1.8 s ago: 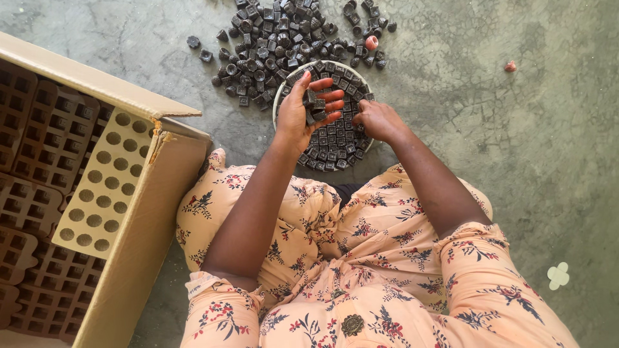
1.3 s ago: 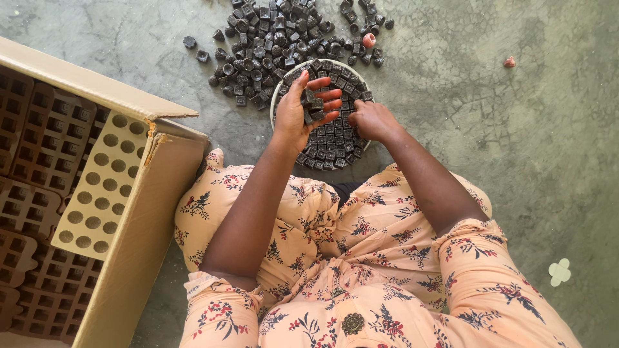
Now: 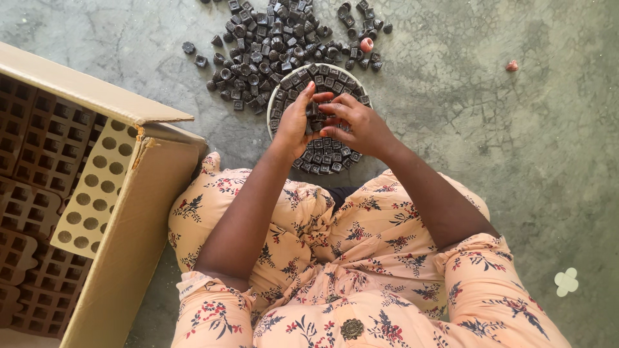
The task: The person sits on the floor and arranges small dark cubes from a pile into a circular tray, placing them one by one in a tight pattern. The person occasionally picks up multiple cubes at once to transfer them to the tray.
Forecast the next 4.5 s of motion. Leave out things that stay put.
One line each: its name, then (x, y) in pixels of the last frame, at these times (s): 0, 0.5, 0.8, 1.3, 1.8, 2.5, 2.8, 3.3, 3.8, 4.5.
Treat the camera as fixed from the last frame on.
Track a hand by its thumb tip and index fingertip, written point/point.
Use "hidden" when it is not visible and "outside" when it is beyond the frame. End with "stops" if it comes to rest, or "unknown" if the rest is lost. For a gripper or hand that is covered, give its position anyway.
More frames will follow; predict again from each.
handful of dark cubes: (314, 117) (317, 117) (312, 115) (310, 112) (309, 112) (318, 120) (322, 127) (329, 132) hidden hidden
small dark cube: (320, 119) (328, 120) (363, 121) (355, 136) (353, 137) (354, 138) hidden hidden hidden hidden
small dark cube: hidden hidden hidden hidden hidden hidden (328, 125) (338, 120) (350, 117) (350, 119)
left hand: (309, 85)/(329, 96) (311, 84)/(332, 98) (305, 84)/(326, 97) (301, 80)/(323, 92) (301, 80)/(323, 92) (313, 87)/(329, 99) (322, 94)/(337, 108) (327, 97)/(345, 119) (338, 153)/(340, 143) (330, 154)/(340, 145)
right hand: (323, 134)/(322, 110) (335, 128)/(336, 114) (361, 131)/(356, 121) (358, 145)/(354, 139) (359, 142)/(354, 140) (344, 113)/(341, 103) (328, 131)/(326, 119) (347, 118)/(337, 114) (356, 119)/(347, 115) (350, 128)/(343, 120)

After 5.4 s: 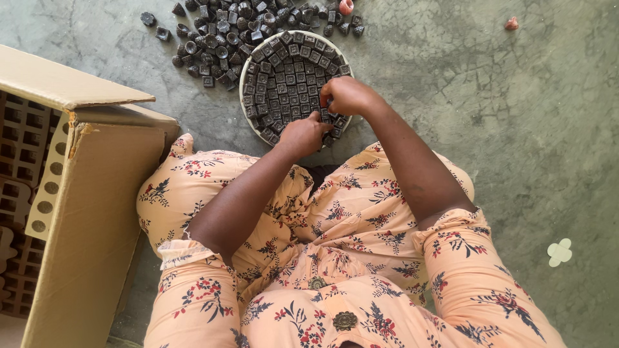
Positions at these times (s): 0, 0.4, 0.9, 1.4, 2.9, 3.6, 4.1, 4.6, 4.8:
left hand: (315, 140)/(332, 130) (320, 135)/(330, 133) (319, 135)/(326, 135) (318, 135)/(322, 136) (299, 82)/(300, 78) (299, 80)/(299, 78) (276, 61)/(296, 74) (290, 71)/(304, 88) (283, 68)/(296, 81)
right hand: (334, 111)/(325, 105) (329, 118)/(322, 112) (331, 117)/(327, 113) (330, 117)/(327, 111) (343, 96)/(333, 96) (345, 105)/(332, 102) (301, 89)/(297, 82) (292, 114)/(287, 96) (308, 89)/(308, 77)

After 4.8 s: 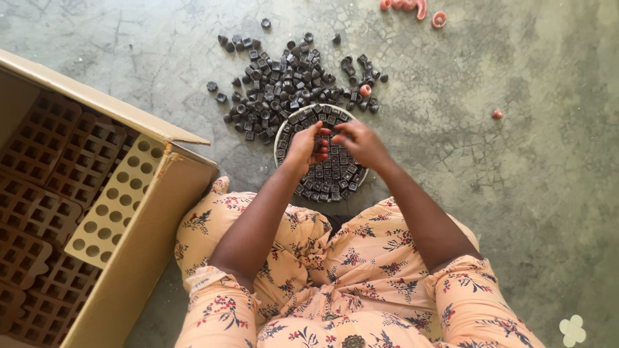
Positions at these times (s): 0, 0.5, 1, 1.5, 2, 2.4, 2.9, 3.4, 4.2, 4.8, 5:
handful of dark cubes: (317, 146) (299, 122) (292, 111) (296, 114) (291, 112) (272, 109) (261, 101) (264, 100) (268, 95) stops
small bunch of dark cubes: hidden hidden hidden hidden (328, 58) (333, 57) (339, 55) (343, 54) hidden hidden hidden
left hand: (318, 122)/(327, 133) (293, 99)/(306, 102) (288, 87)/(300, 91) (292, 91)/(303, 95) (278, 86)/(296, 92) (258, 85)/(267, 95) (246, 80)/(258, 87) (251, 79)/(263, 86) (257, 74)/(269, 83) stops
right hand: (338, 138)/(338, 130) (340, 96)/(336, 87) (324, 88)/(317, 75) (322, 84)/(318, 74) (313, 62)/(318, 51) (323, 32)/(323, 37) (306, 70)/(303, 62) (333, 37)/(339, 40) (317, 70)/(304, 57) (310, 67)/(304, 66) (315, 55)/(314, 53)

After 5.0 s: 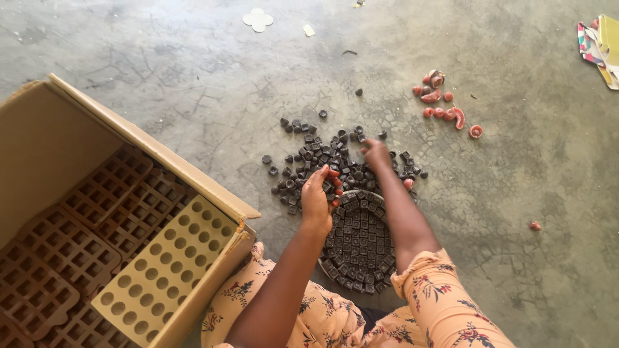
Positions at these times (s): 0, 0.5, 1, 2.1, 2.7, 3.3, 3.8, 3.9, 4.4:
handful of dark cubes: (330, 189) (330, 193) (331, 194) (340, 187) (335, 181) (330, 176) (308, 177) stops
small bunch of dark cubes: hidden (406, 170) (408, 158) (390, 137) hidden hidden (373, 167) hidden hidden
left hand: (323, 168)/(332, 175) (325, 173)/(333, 179) (325, 173)/(333, 180) (333, 167)/(344, 173) (316, 175)/(334, 167) (325, 164)/(338, 161) (287, 166)/(304, 155) (286, 165)/(304, 154) (282, 160)/(303, 151)
right hand: (363, 148)/(362, 146) (427, 158)/(412, 156) (416, 134)/(409, 147) (394, 122)/(392, 121) (315, 181)/(318, 177) (336, 187)/(338, 158) (383, 151)/(374, 156) (364, 146)/(363, 146) (343, 155)/(344, 148)

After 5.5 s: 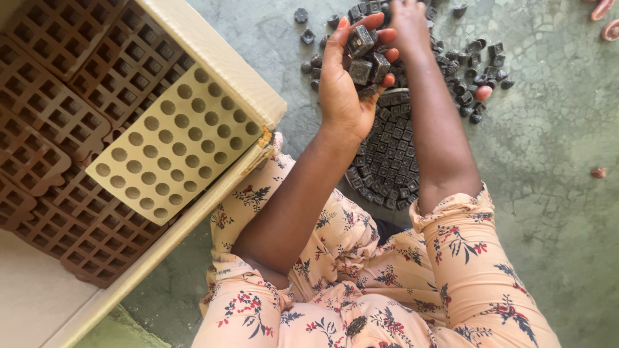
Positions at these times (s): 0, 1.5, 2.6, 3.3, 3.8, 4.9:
handful of dark cubes: (366, 58) (372, 51) (441, 164) (439, 174) (421, 111) (425, 105)
small bunch of dark cubes: hidden hidden (494, 202) (485, 182) (454, 178) (386, 153)
left hand: (337, 28)/(375, 18) (343, 21)/(380, 13) (446, 135)/(465, 149) (449, 146)/(464, 161) (420, 83)/(448, 85) (420, 74)/(452, 75)
right hand: (391, 27)/(394, 5) outside (477, 209)/(488, 192) (479, 185)/(479, 166) (450, 183)/(449, 167) (375, 158)/(389, 144)

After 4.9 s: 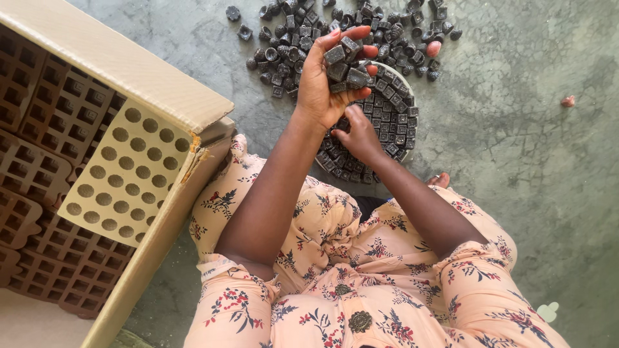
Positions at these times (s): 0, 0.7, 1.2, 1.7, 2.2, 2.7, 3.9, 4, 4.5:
small bunch of dark cubes: (342, 125) (361, 108) (360, 111) hidden hidden hidden hidden hidden hidden
small dark cube: hidden hidden hidden (384, 83) (384, 75) (347, 107) hidden hidden hidden
small dark cube: (358, 78) (360, 76) (362, 79) (362, 86) (352, 84) (352, 77) (369, 77) (383, 67) (359, 105)
left hand: (331, 35)/(364, 28) (331, 33)/(366, 25) (335, 36)/(370, 28) (340, 45)/(368, 44) (330, 44)/(356, 45) (324, 36)/(352, 34) (334, 44)/(359, 46) (331, 42)/(356, 42) (331, 38)/(356, 37)
right hand: (333, 132)/(343, 115) (351, 107)/(349, 106) (349, 110)/(350, 112) (393, 72)/(393, 67) (386, 80)/(388, 69) (349, 104)/(350, 103) (373, 80)/(378, 69) (390, 72)/(394, 63) (360, 96)/(359, 96)

